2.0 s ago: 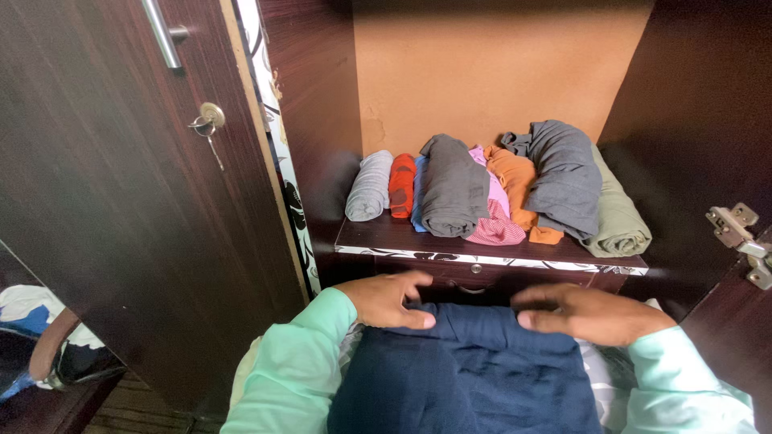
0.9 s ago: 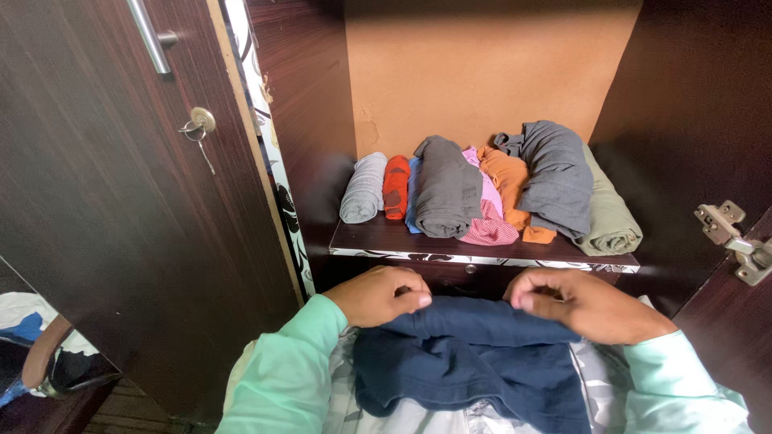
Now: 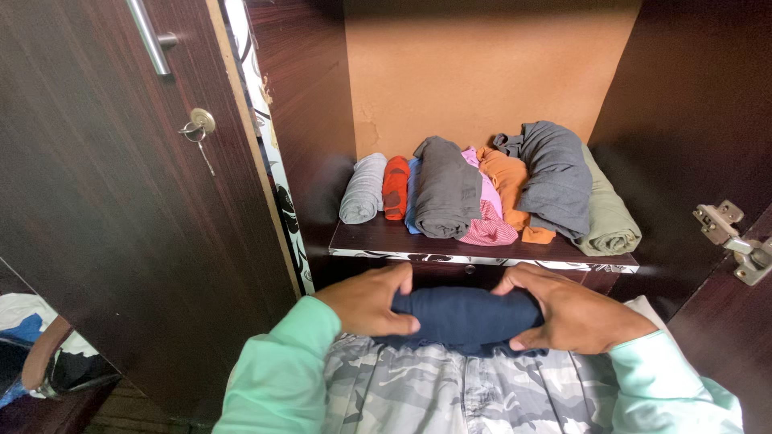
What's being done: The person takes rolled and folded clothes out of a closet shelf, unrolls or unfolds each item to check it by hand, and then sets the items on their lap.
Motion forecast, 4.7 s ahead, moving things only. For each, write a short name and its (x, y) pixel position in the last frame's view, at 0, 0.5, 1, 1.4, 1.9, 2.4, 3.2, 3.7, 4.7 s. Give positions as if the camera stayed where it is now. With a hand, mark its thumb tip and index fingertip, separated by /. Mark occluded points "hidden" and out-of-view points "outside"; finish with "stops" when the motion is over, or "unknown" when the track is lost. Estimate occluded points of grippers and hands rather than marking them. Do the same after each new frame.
navy blue garment: (464, 319) (463, 342) (490, 261) (517, 237) (508, 157) (495, 168) stops
gray camouflage pants: (468, 392) (468, 392) (468, 392) (468, 392) (468, 392) (469, 382) (472, 381) (475, 318) (456, 358)
left hand: (409, 330)/(399, 296) (400, 354)/(395, 313) (424, 309)/(440, 254) (474, 294)/(477, 243) (482, 236)/(465, 213) (367, 316)/(362, 315) (345, 272)/(336, 256) (366, 190)/(360, 181) (464, 262)/(459, 251)
right hand: (512, 350)/(499, 295) (539, 375)/(506, 328) (585, 219)/(565, 218) (567, 206)/(552, 191) (511, 198)/(518, 187) (547, 265)/(572, 279) (588, 301)/(608, 265) (607, 196)/(617, 198) (492, 252)/(492, 266)

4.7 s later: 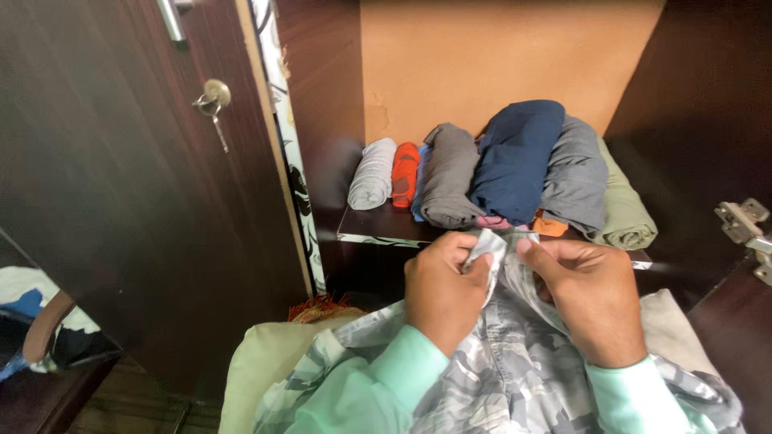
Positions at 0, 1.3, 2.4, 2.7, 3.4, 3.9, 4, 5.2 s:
gray camouflage pants: (507, 362) (505, 370) (538, 287) (613, 216) (547, 297) (493, 334) (495, 334) (504, 328)
left hand: (491, 255)/(485, 244) (498, 267)/(509, 251) (474, 161)/(458, 169) (475, 4)/outside (427, 175)/(446, 179) (428, 265)/(433, 253) (429, 264)/(434, 253) (440, 265)/(444, 235)
right hand: (522, 246)/(520, 261) (534, 262)/(538, 261) (647, 139)/(637, 163) outside (627, 180)/(607, 170) (549, 277)/(539, 254) (549, 276)/(541, 259) (580, 255)/(558, 253)

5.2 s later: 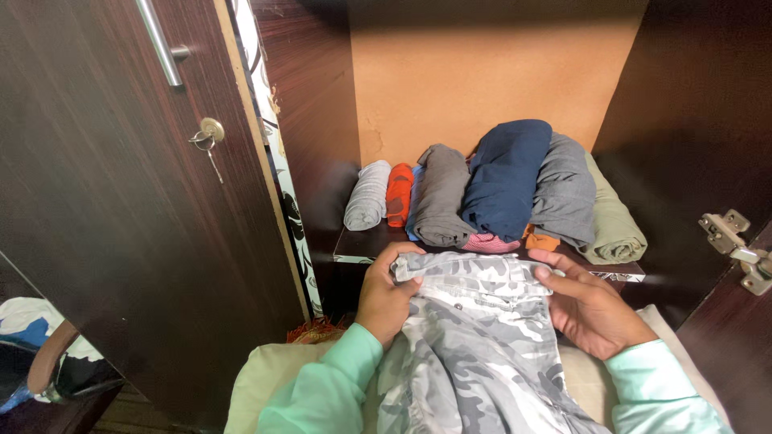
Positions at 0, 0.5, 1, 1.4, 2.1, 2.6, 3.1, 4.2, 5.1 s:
gray camouflage pants: (480, 344) (493, 329) (480, 333) (483, 327) (493, 307) (486, 312) (479, 302) (489, 299) (492, 300)
left hand: (421, 284)/(424, 255) (418, 260)/(438, 258) (417, 261)/(439, 261) (415, 284)/(418, 247) (404, 251)/(444, 264) (406, 257)/(435, 266) (428, 272)/(415, 240) (404, 242)/(465, 275) (415, 278)/(430, 270)
right hand: (555, 269)/(536, 268) (542, 275)/(529, 245) (542, 296)/(520, 266) (556, 282)/(521, 285) (551, 266)/(545, 245) (539, 292)/(533, 261) (568, 249)/(531, 259) (547, 263)/(547, 225) (567, 285)/(543, 253)

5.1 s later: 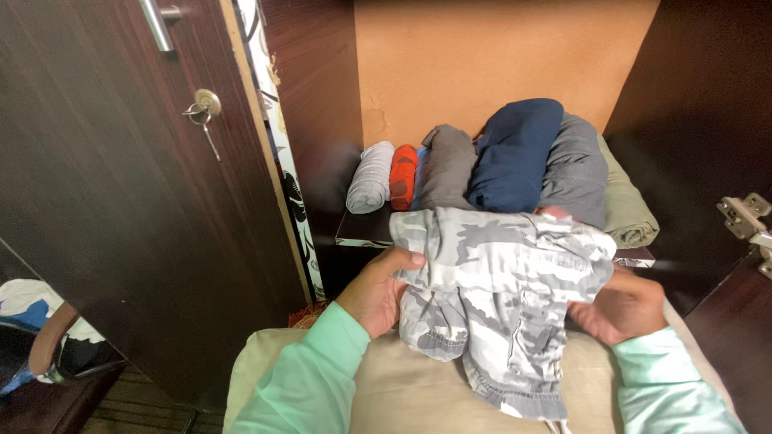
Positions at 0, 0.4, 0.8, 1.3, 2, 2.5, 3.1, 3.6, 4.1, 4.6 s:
gray camouflage pants: (497, 283) (481, 281) (498, 265) (482, 224) (405, 121) (400, 140) (406, 133) (404, 136) (402, 142) (403, 142)
left hand: (417, 260)/(433, 252) (421, 287)/(431, 233) (433, 290)/(442, 244) (442, 265)/(433, 221) (409, 147)/(376, 153) (408, 203)/(385, 166) (408, 214)/(395, 163) (409, 215)/(395, 163) (401, 205)/(385, 160) (398, 206)/(382, 152)
right hand: (575, 268)/(551, 235) (550, 258)/(524, 260) (564, 261)/(552, 212) (551, 211)/(510, 205) (410, 123)/(427, 107) (420, 190)/(417, 155) (409, 216)/(407, 174) (410, 214)/(406, 176) (415, 212)/(416, 170) (405, 214)/(413, 171)

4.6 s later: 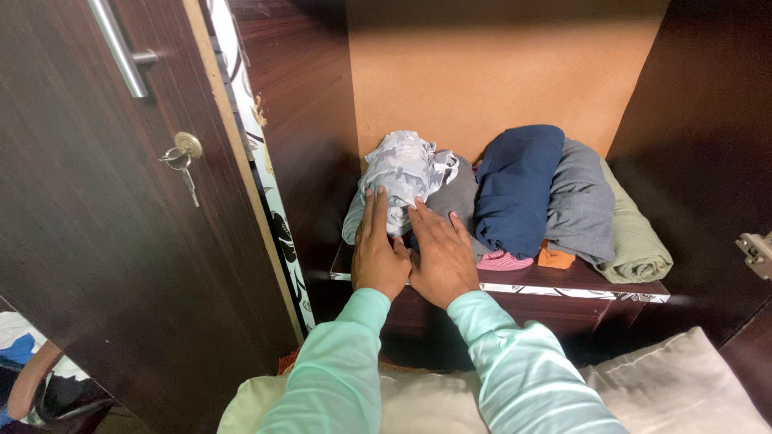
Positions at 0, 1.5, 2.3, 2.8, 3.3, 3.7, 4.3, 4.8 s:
gray camouflage pants: (402, 176) (392, 166) (523, 294) (506, 305) (477, 311) (496, 303) (474, 303) (492, 302)
left hand: (398, 241)/(380, 186) (390, 226)/(381, 184) (413, 224)/(442, 233) (454, 266)/(444, 197) (407, 219)/(422, 225) (457, 264)/(435, 191) (416, 212)/(426, 224) (536, 269)/(488, 240)
right hand: (406, 250)/(413, 206) (402, 213)/(390, 184) (595, 240)/(601, 190) (591, 225)/(559, 228) (539, 279)/(537, 208) (571, 228)/(555, 217) (530, 236)/(509, 236) (557, 204)/(530, 221)

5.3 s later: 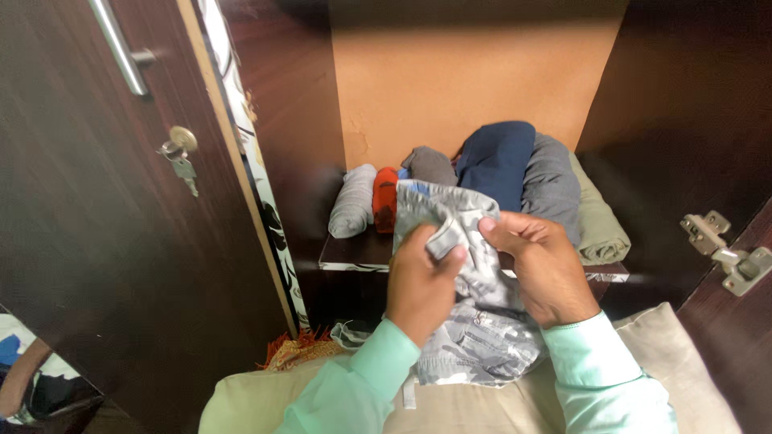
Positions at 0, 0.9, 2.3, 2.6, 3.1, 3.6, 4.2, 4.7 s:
gray camouflage pants: (470, 283) hidden outside (461, 382) stops
brownish-gray rolled garment: (429, 166) (429, 166) (429, 166) (429, 166) (433, 188) (470, 188) (484, 235) (459, 243)

